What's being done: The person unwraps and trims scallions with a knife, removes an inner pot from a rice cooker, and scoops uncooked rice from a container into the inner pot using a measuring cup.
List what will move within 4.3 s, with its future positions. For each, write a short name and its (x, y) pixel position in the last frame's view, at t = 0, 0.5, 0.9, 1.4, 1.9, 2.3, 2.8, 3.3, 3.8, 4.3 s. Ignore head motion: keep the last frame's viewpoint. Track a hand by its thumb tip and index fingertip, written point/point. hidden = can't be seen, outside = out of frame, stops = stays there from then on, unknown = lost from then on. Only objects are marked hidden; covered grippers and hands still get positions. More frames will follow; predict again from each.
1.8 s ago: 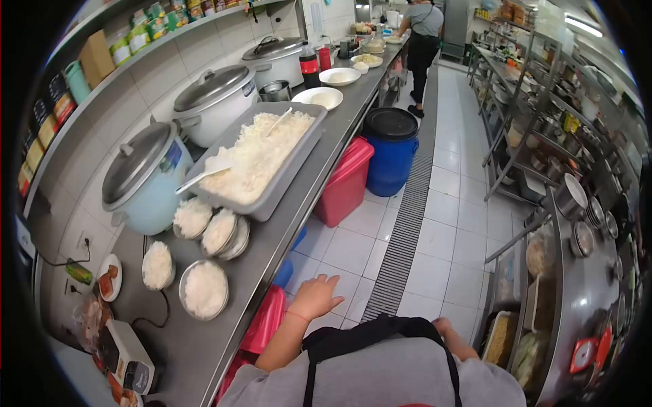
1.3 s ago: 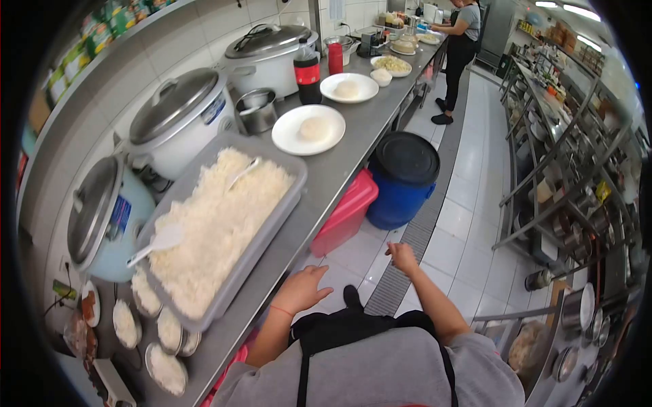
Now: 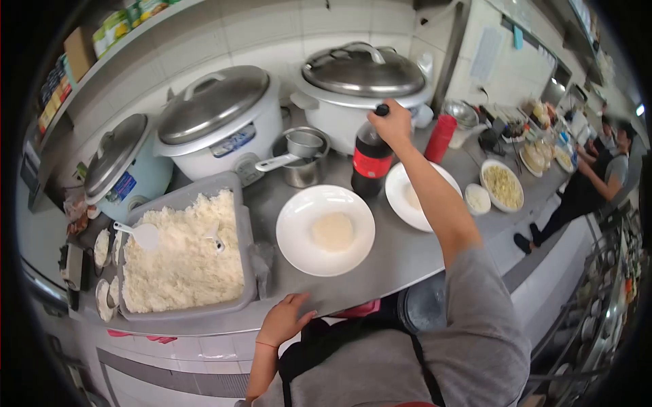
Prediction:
dark cola bottle with red label: (372, 156) (293, 18) (267, 48) (288, 73) (291, 81) stops
large steel lid of white rice cooker: (363, 71) (363, 71) (363, 71) (363, 71) (363, 71) (355, 73) (368, 46) (394, 45) (403, 36) (394, 40)
black power cord: (348, 55) (348, 55) (348, 55) (348, 55) (348, 55) (341, 53) (369, 17) (392, 13) (408, 10) (396, 10)
aluminium rice cooker inner pot: (351, 101) (351, 101) (351, 101) (351, 101) (351, 101) (351, 101) (351, 101) (375, 71) (385, 59) (356, 52)
left hand: (312, 312)/(307, 292) (301, 287)/(298, 286) (298, 285)/(292, 287) (317, 315)/(311, 306) (308, 296)/(302, 294) (302, 285)/(295, 289) (327, 93)/(321, 105) (328, 60)/(322, 68) (339, 4)/(336, 5) outside
right hand: (372, 107)/(383, 102) outside (254, 24)/(264, 18) (281, 47)/(286, 44) (287, 46)/(290, 40) (365, 53)/(374, 50) (384, 24)/(387, 19) (413, 23)/(414, 17) stops

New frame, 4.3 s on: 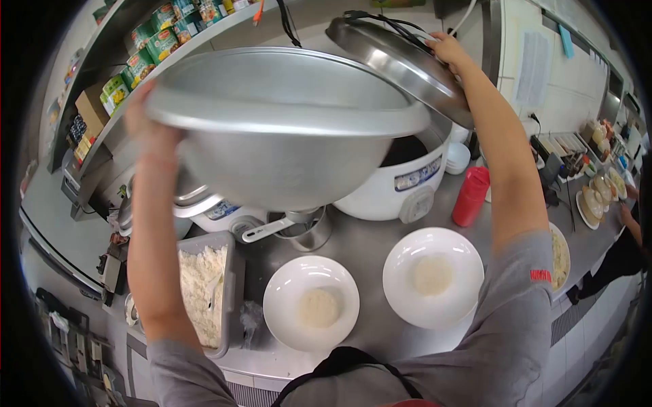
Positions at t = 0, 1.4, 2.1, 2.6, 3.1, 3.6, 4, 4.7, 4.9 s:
large steel lid of white rice cooker: (402, 67) (372, 136) (394, 126) (394, 126) hidden hidden hidden hidden hidden
black power cord: (393, 24) (355, 128) (374, 117) (374, 117) hidden hidden hidden hidden hidden
aluminium rice cooker inner pot: (285, 127) (129, 379) (122, 397) (103, 382) (88, 357) (79, 331) (81, 328) (95, 356) (97, 360)
steel lid of blue rice cooker: (144, 193) (144, 193) (144, 193) (144, 193) (144, 193) (129, 195) (122, 206) (93, 247) (93, 247)
right hand: (423, 37)/(426, 33) (370, 125)/(369, 112) (219, 133)/(223, 129) (134, 181)/(142, 177) (128, 183)/(133, 180) (123, 173)/(127, 169) (123, 179)/(128, 174) (100, 207)/(102, 198) (77, 263)/(77, 259)

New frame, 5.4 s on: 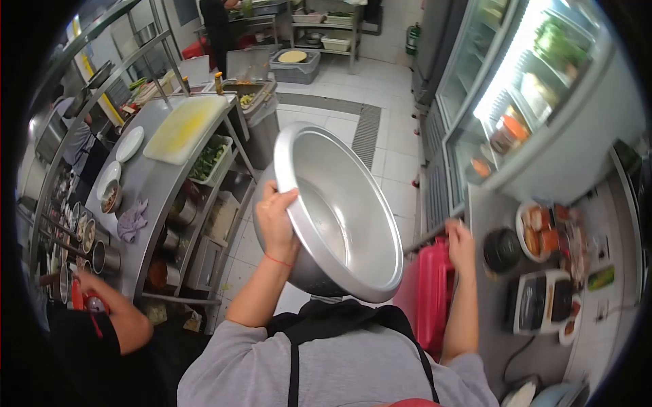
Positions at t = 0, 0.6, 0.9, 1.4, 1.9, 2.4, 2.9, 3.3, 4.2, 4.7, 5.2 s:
aluminium rice cooker inner pot: (331, 214) (330, 54) (333, 29) (321, 15) (275, 16) (239, 20) (203, 41) (179, 59) (169, 74) (169, 69) (169, 83)
beige plastic rice bin lid: hidden hidden (153, 87) (153, 87) (153, 87) (153, 87) (153, 87) (153, 87) (150, 90) (146, 84) (137, 94)
left hand: (291, 187)/(299, 187) (311, 47)/(312, 48) (318, 23)/(318, 23) (307, 12)/(306, 13) (265, 15)/(265, 16) (231, 19)/(230, 20) (195, 33)/(194, 34) (179, 58)/(178, 62) (176, 60)/(177, 62) (174, 56)/(175, 57) (177, 67)/(178, 68)
right hand: (453, 227)/(448, 225) (392, 75)/(393, 73) (399, 136)/(401, 139) (384, 71)/(384, 72) (348, 68)/(349, 70) (273, 43)/(274, 44) (214, 45)/(215, 49) (184, 55)/(184, 58) (149, 87)/(148, 89) (145, 82)/(145, 84) (135, 92)/(134, 94)

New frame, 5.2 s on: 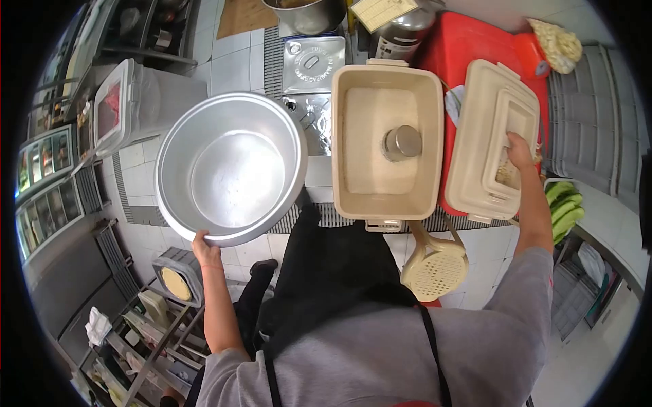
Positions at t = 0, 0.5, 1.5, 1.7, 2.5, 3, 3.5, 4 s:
aluminium rice cooker inner pot: (231, 169) (259, 134) (272, 137) stops
steel measuring cup: (402, 142) (402, 142) (372, 152) (370, 155) (281, 137) (399, 148) (374, 159) (286, 137)
left hand: (204, 228)/(203, 224) (219, 187)/(214, 179) (231, 174)/(226, 175) stops
right hand: (510, 143)/(504, 129) (398, 157)/(398, 142) (367, 157)/(380, 139) (374, 161)/(383, 147) (280, 160)/(274, 143) (385, 156)/(400, 136) (383, 168)/(388, 153) (285, 161)/(286, 142)

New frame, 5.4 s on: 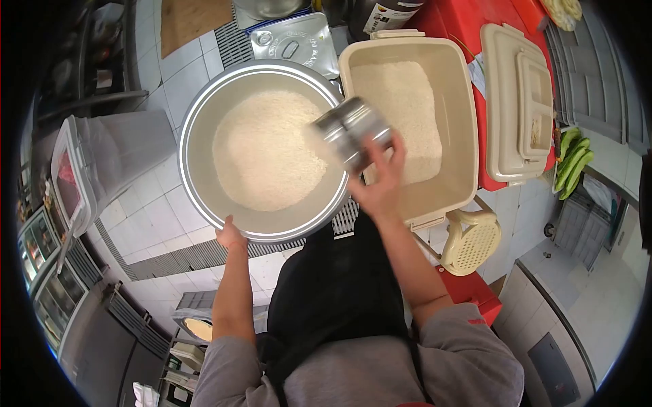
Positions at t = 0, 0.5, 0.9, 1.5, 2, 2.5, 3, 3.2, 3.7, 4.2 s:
steel measuring cup: (352, 134) (415, 90) (380, 107) (370, 133) (329, 126) (387, 141) (381, 141) (317, 153) (426, 97) (383, 112)
right hand: (357, 167)/(368, 136) (393, 117)/(416, 94) (380, 115)/(391, 94) (387, 157)/(405, 121) (336, 163)/(347, 144) (389, 150)/(395, 134) (399, 161)/(410, 129) (318, 187)/(316, 172) (410, 112)/(427, 93) (397, 122)/(400, 110)

